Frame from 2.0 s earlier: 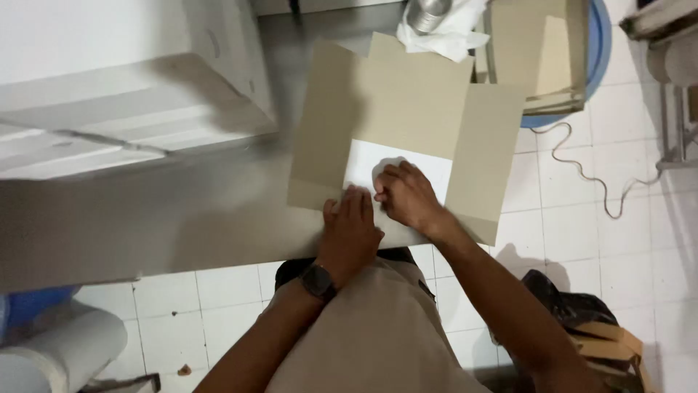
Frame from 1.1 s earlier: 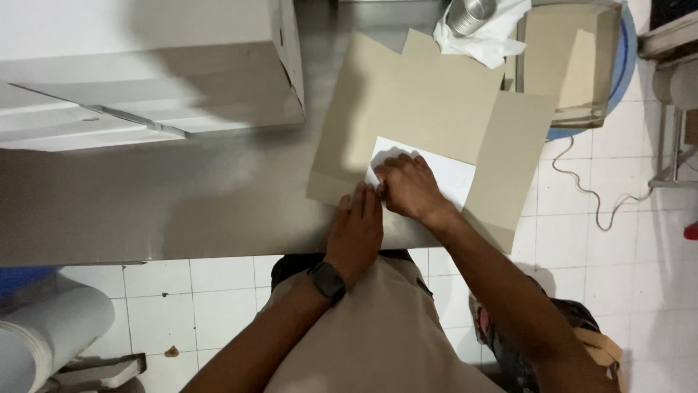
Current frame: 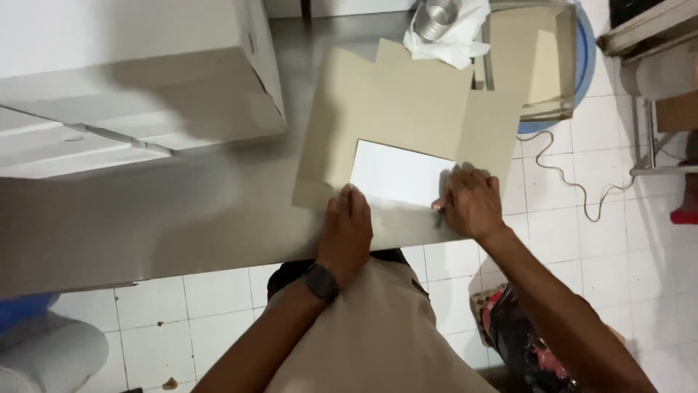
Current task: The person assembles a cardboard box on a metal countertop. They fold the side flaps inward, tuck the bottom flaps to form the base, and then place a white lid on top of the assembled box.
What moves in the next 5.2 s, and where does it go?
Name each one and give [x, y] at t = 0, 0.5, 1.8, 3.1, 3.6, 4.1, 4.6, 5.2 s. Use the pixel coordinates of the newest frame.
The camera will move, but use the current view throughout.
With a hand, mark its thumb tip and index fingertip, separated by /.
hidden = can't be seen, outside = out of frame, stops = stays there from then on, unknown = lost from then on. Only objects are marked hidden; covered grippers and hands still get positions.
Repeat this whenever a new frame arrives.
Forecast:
tan and white cardboard box blank: [410, 142] [418, 147] [410, 149] [394, 154] [399, 157] [411, 161] [417, 162] [451, 155]
left hand: [371, 228]/[360, 194] [390, 182]/[391, 139] [414, 244]/[413, 245] [416, 242]/[430, 214] [327, 198]/[296, 166] [365, 195]/[355, 161] [395, 218]/[401, 183] [355, 168]/[335, 115]
right hand: [440, 200]/[451, 194] [513, 216]/[527, 217] [491, 223]/[486, 218] [422, 241]/[433, 214] [488, 229]/[493, 204] [377, 224]/[372, 211] [424, 191]/[421, 185] [431, 219]/[416, 197]

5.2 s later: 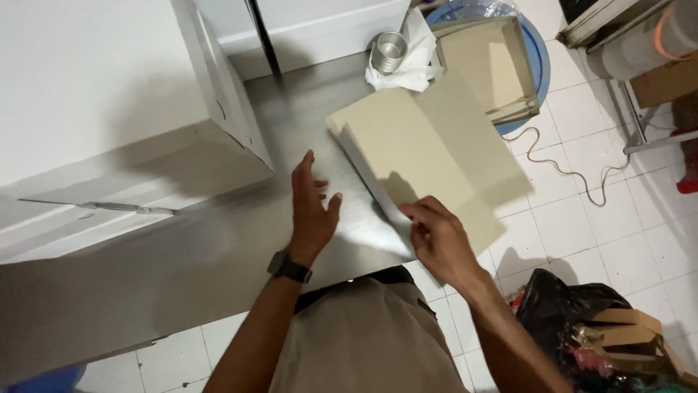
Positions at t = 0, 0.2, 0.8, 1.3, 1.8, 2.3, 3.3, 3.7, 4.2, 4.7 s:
tan and white cardboard box blank: [420, 169] [411, 171] [412, 180] [407, 183] [395, 192] stops
left hand: [337, 197]/[311, 153] [347, 210]/[324, 174] [340, 223]/[329, 217] [326, 219]/[322, 209] [313, 198]/[313, 189] [307, 196]/[310, 185] [311, 198]/[311, 202] [312, 209]/[312, 208] [324, 242]/[313, 210] [329, 248]/[317, 214]
right hand: [414, 231]/[396, 213] [431, 245]/[406, 234] [364, 259]/[356, 238] [344, 203]/[331, 172] [343, 188]/[338, 181] [327, 190]/[316, 183] [333, 189]/[332, 188] [331, 206]/[323, 199] [317, 223]/[307, 201] [319, 220]/[311, 198]

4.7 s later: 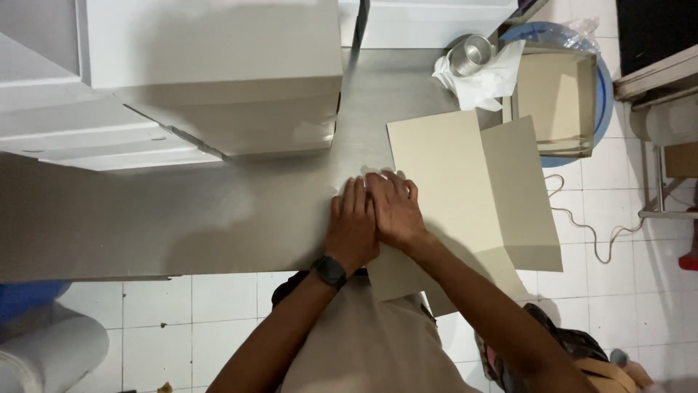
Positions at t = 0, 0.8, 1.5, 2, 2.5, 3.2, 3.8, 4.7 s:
tan and white cardboard box blank: [449, 199] [450, 192] [451, 199] [449, 199] [450, 200] [462, 208] [464, 200] [465, 197]
left hand: [373, 234]/[369, 197] [380, 220]/[371, 186] [365, 186]/[369, 175] [361, 179]/[363, 172] [358, 177]/[359, 171] [407, 175]/[408, 169] [410, 200]/[411, 183] [452, 185]/[420, 154]
right hand: [368, 203]/[365, 180] [377, 196]/[383, 173] [423, 166]/[416, 118] [422, 174]/[409, 121] [435, 153]/[433, 144] [450, 153]/[448, 158] [422, 185]/[432, 173] [421, 203]/[421, 172]

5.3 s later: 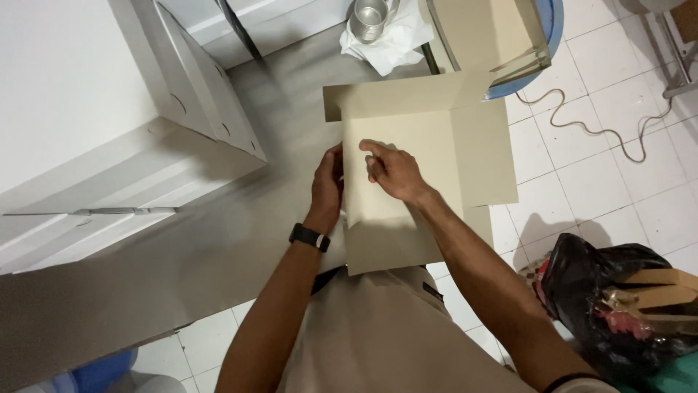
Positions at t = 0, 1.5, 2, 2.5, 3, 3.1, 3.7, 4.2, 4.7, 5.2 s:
left hand: [327, 150]/[347, 140] [353, 146]/[357, 139] [349, 146]/[353, 141] [333, 163]/[351, 163] [324, 152]/[342, 157] [321, 160]/[331, 166] [344, 169]/[352, 162] [333, 165]/[349, 166] [355, 162]/[359, 145] [383, 174]/[358, 152]
right hand: [374, 160]/[360, 148] [364, 167]/[367, 157] [368, 163]/[359, 147] [364, 174]/[361, 161] [356, 171]/[363, 171] [356, 172]/[363, 172] [363, 174]/[364, 168] [364, 174]/[365, 168] [362, 172]/[365, 164] [388, 145]/[377, 135]

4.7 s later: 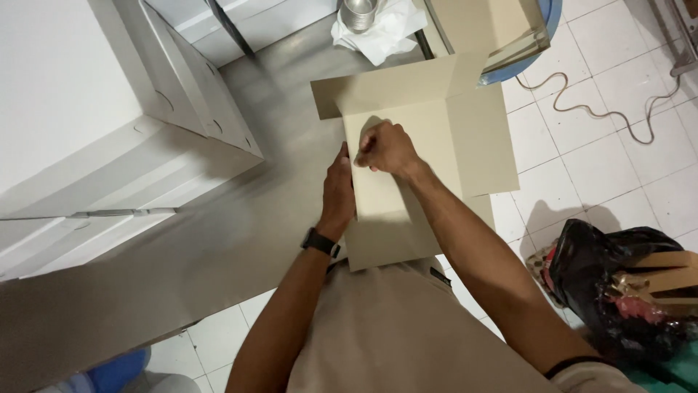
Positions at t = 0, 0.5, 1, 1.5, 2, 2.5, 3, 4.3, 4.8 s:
tan and white cardboard box blank: [400, 158] [403, 157] [418, 168] [427, 148] [401, 162] [403, 167] [396, 168] [395, 166] [389, 164]
left hand: [348, 153]/[353, 136] [379, 164]/[353, 144] [400, 178]/[373, 145] [372, 205]/[376, 198] [338, 202]/[336, 186] [342, 214]/[347, 206] [341, 211]/[346, 212] [345, 203]/[331, 191] [341, 201]/[331, 191]
right hand: [359, 164]/[361, 156] [383, 135]/[371, 125] [401, 145]/[418, 137] [406, 137]/[396, 132] [390, 164]/[380, 156] [444, 250]/[424, 226] [424, 235]/[423, 213] [420, 216]/[447, 201] [409, 215]/[412, 209]

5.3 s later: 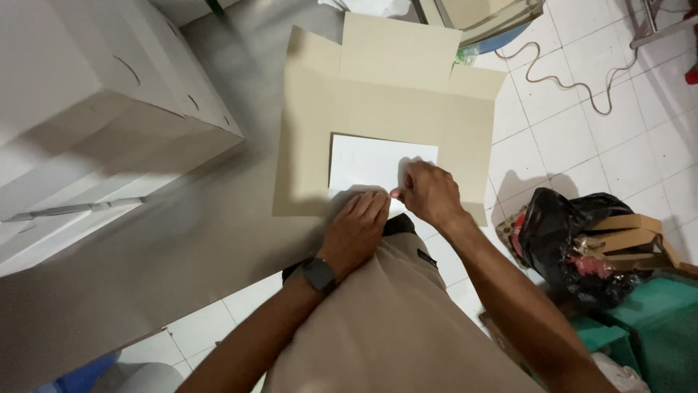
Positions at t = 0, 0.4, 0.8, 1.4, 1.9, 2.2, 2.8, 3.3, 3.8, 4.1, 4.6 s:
tan and white cardboard box blank: [387, 140] [387, 138] [391, 137] [391, 135] [389, 131] [389, 133] [387, 132] [388, 132] [393, 137] [395, 139] [386, 124]
left hand: [382, 219]/[389, 198] [383, 216]/[390, 193] [379, 216]/[378, 190] [360, 227]/[356, 189] [356, 230]/[343, 185] [355, 233]/[342, 184] [348, 215]/[342, 184] [349, 213]/[342, 184] [348, 190]/[320, 150] [340, 192]/[324, 165] [283, 210]/[293, 181]
right hand: [394, 193]/[408, 190] [400, 194]/[408, 189] [396, 196]/[398, 188] [377, 188]/[371, 182] [366, 177]/[365, 176] [352, 179]/[348, 177] [366, 191]/[372, 165] [420, 199]/[431, 173] [437, 183]/[462, 157] [446, 176]/[447, 167] [447, 254]/[443, 209]

